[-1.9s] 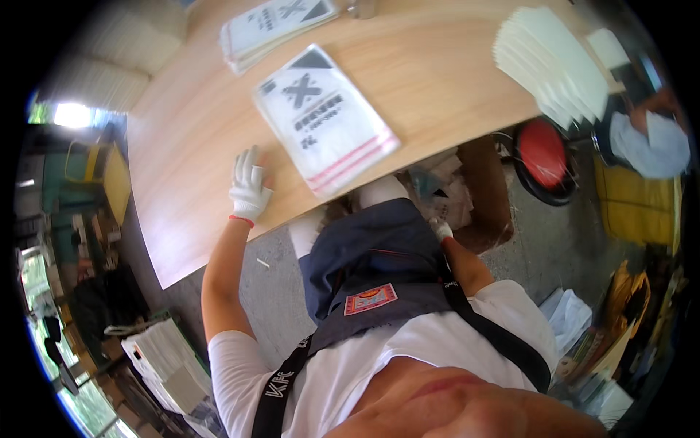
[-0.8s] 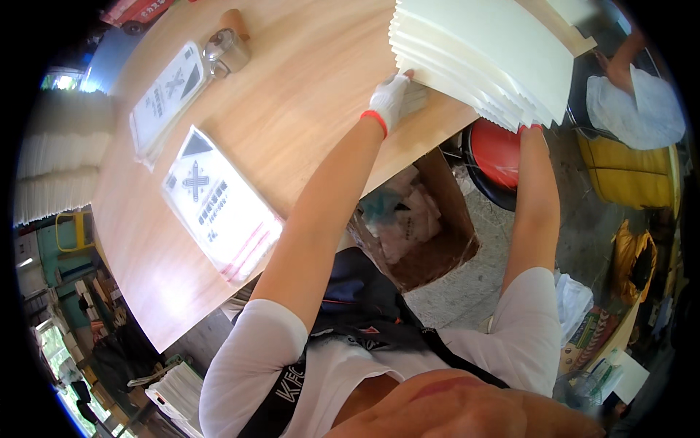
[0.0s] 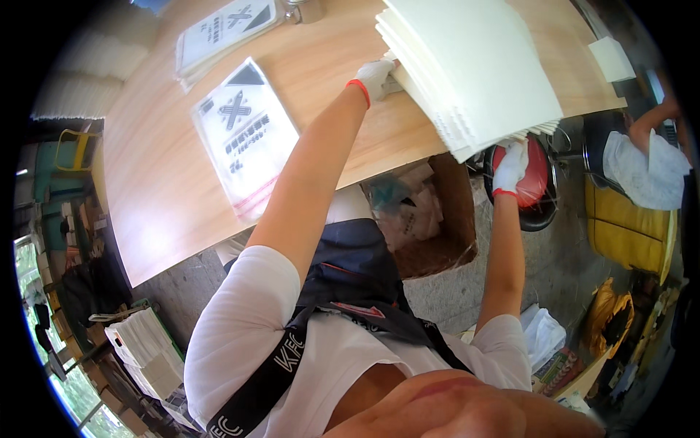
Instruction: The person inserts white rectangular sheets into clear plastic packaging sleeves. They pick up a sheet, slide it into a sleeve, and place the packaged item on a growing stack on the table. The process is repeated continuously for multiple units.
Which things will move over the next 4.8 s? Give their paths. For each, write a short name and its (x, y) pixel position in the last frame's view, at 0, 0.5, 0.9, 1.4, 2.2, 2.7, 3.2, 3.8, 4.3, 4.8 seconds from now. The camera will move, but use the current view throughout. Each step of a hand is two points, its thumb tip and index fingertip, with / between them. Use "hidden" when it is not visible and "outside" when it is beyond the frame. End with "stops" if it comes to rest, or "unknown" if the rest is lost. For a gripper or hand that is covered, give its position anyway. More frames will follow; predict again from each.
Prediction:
stack of white sheets: (470, 68) (433, 66) stops
stack of printed plastic sleeves: (246, 137) (246, 137) (248, 218) (269, 183) (249, 146) (232, 153) stops
left hand: (394, 65)/(397, 61) (315, 169)/(318, 160) (260, 241)/(256, 232) (233, 181)/(220, 163) (228, 182)/(209, 169) (262, 283)/(256, 278) (275, 307)/(276, 302) (265, 291)/(263, 288) (294, 316)/(295, 315) (281, 306)/(282, 303)
right hand: (515, 141)/(517, 134) (434, 170)/(426, 171) (342, 209)/(349, 199) (295, 193)/(301, 194) (278, 109)/(291, 89) (338, 247)/(333, 243) (356, 230)/(354, 214) (390, 251)/(389, 255) (395, 261)/(399, 262) (385, 269)/(388, 269)

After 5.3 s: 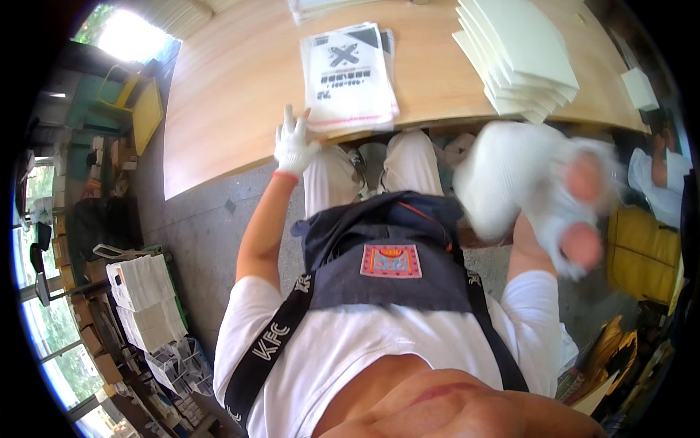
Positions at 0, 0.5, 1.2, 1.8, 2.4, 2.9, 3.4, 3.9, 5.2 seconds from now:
white sheet: hidden hidden (521, 37) (490, 76) (401, 140) (413, 133) (410, 145) (385, 156) (363, 101)
printed clear plastic sleeve: hidden hidden (351, 70) (351, 70) (346, 63) (343, 67) (344, 95) (347, 105) (362, 105)
left hand: (314, 142)/(305, 117) (351, 122)/(340, 108) (348, 126)/(341, 111) (338, 106)/(336, 96) (321, 105)/(329, 97) (332, 117)/(340, 105) (329, 132)/(331, 119) (383, 157)/(382, 145) (330, 164)/(329, 163)
right hand: (562, 249)/(498, 172) outside/(521, 422) (528, 72)/(522, 76) (537, 122)/(534, 112) (446, 166)/(438, 155) (453, 167)/(446, 155) (445, 174)/(439, 168) (412, 192)/(407, 189) (489, 172)/(488, 172)

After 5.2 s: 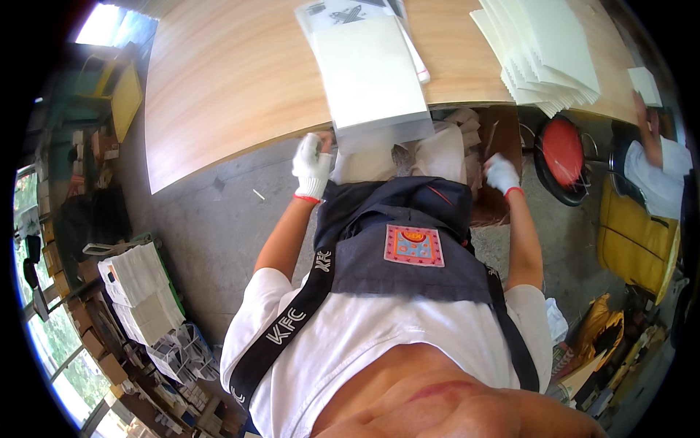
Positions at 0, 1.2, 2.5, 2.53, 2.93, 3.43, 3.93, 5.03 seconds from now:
white sheet: (370, 72) (348, 82) (239, 116) stops
printed clear plastic sleeve: (370, 77) (348, 82) (239, 116) stops
white sheet: hidden (556, 41) (429, 137) (425, 140) (416, 113) (413, 118) (385, 100) (382, 80)
printed clear plastic sleeve: hidden (365, 24) (356, 40) (356, 40) (350, 38) (354, 43) (339, 50) (378, 71)
left hand: (333, 141)/(333, 139) (303, 120)/(313, 111) (340, 83)/(344, 69) (338, 83)/(343, 69) (332, 78)/(345, 67) (391, 102)/(382, 87) (364, 124)/(374, 117) (393, 142)/(395, 136)
right hand: (497, 152)/(495, 151) (552, 82)/(539, 79) (502, 144)/(492, 127) (493, 147)/(482, 131) (462, 152)/(456, 141) (455, 161)/(448, 152) (422, 141)/(419, 134) (413, 131)/(405, 127)

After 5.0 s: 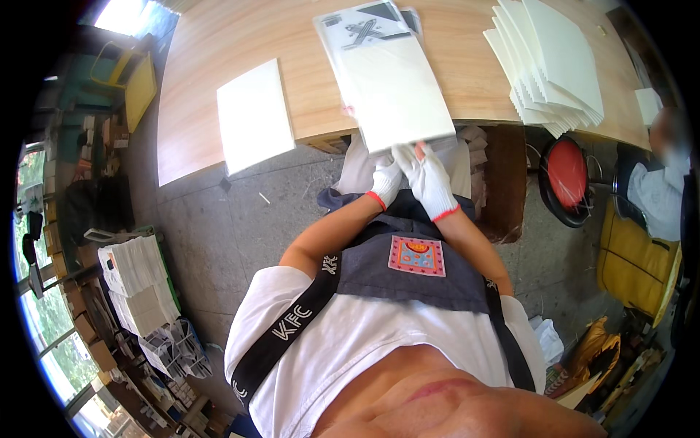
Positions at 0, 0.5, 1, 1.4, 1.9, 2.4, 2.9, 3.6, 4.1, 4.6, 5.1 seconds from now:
white sheet: (395, 94) (389, 85) (388, 89) (385, 86) (374, 98) (251, 122) (258, 108) stops
printed clear plastic sleeve: (392, 85) (390, 91) (389, 94) (385, 86) (374, 98) (251, 122) (258, 108) stops
white sheet: hidden hidden hidden hidden hidden hidden (564, 53) (558, 71) (465, 124) (424, 128) (424, 129)
left hand: (401, 156)/(404, 150) (362, 147)/(365, 150) (349, 156)/(349, 155) (357, 148)/(353, 149) (333, 134)/(337, 139) (228, 166)/(225, 163) (234, 154)/(231, 149) (354, 111)/(353, 96) (346, 96)/(351, 84) (343, 87)/(355, 82) (378, 99)/(374, 88)
right hand: (422, 147)/(414, 141) (384, 154)/(384, 149) (500, 153)/(500, 153) (435, 143)/(434, 127) (426, 129)/(422, 136) (290, 139)/(302, 143) (418, 88)/(409, 87) (560, 108)/(551, 109) (531, 155)/(525, 137) (467, 169)/(465, 156) (466, 175)/(460, 166)

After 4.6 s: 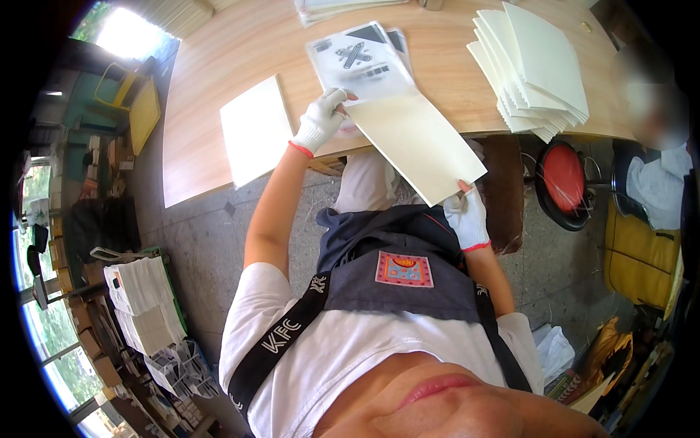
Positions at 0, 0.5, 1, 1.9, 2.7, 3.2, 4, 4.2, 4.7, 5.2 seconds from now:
white sheet: (416, 145) (414, 145) (386, 98) (375, 99) (377, 105) (372, 113) (252, 123) (259, 129) stops
printed clear plastic sleeve: (360, 70) (363, 73) (388, 103) (377, 105) (378, 111) (372, 113) (252, 123) (259, 129) stops
white sheet: hidden hidden hidden hidden hidden hidden hidden hidden (545, 67) (541, 83)
left hand: (338, 109)/(350, 103) (372, 119)/(369, 109) (399, 167)/(402, 165) (361, 167)/(366, 170) (344, 167)/(341, 163) (345, 160)/(339, 166) (232, 173)/(230, 167) (239, 177)/(234, 171) (285, 133)/(280, 119) (350, 118)/(355, 104)
right hand: (461, 182)/(459, 170) (459, 187)/(452, 179) (423, 147)/(413, 140) (375, 156)/(372, 147) (494, 193)/(496, 190) (414, 146)/(423, 146) (297, 144)/(304, 144) (311, 142)/(315, 148) (546, 90)/(537, 86) (550, 123)/(543, 120)

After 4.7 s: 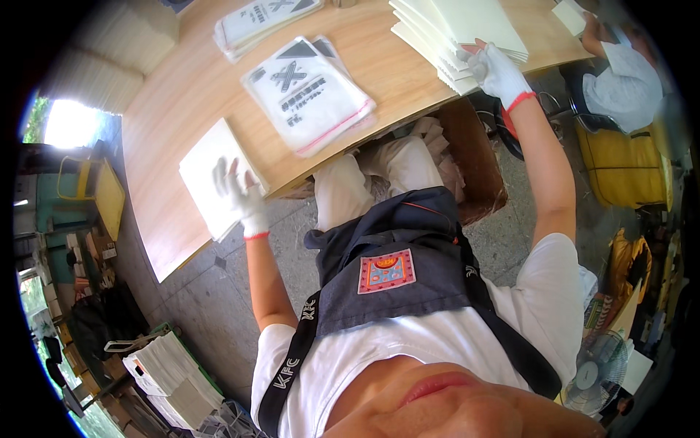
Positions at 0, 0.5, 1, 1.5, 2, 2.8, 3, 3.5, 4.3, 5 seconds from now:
white sheet: (470, 22) (471, 38) (386, 161) (370, 146) (374, 155) (331, 114) (323, 109) (323, 110) (324, 117) (319, 134)
printed clear plastic sleeve: (308, 95) (308, 95) (303, 95) (297, 90) (297, 105) (333, 117) (326, 115) (326, 116) (326, 123) (319, 135)
left hand: (247, 174)/(237, 162) (302, 137)/(303, 123) (283, 141)/(284, 133) (289, 143)/(295, 133) (295, 160)/(293, 147) (365, 172)/(365, 168) (350, 172)/(356, 171) (322, 183)/(329, 183) (313, 191)/(312, 191) (302, 183)/(304, 190)
right hand: (478, 43)/(468, 42) (492, 72)/(485, 72) (449, 150)/(435, 143) (418, 164)/(410, 156) (422, 169)/(414, 162) (376, 149)/(367, 146) (367, 152)/(356, 151) (338, 182)/(339, 176) (465, 150)/(466, 147) (383, 132)/(386, 141)

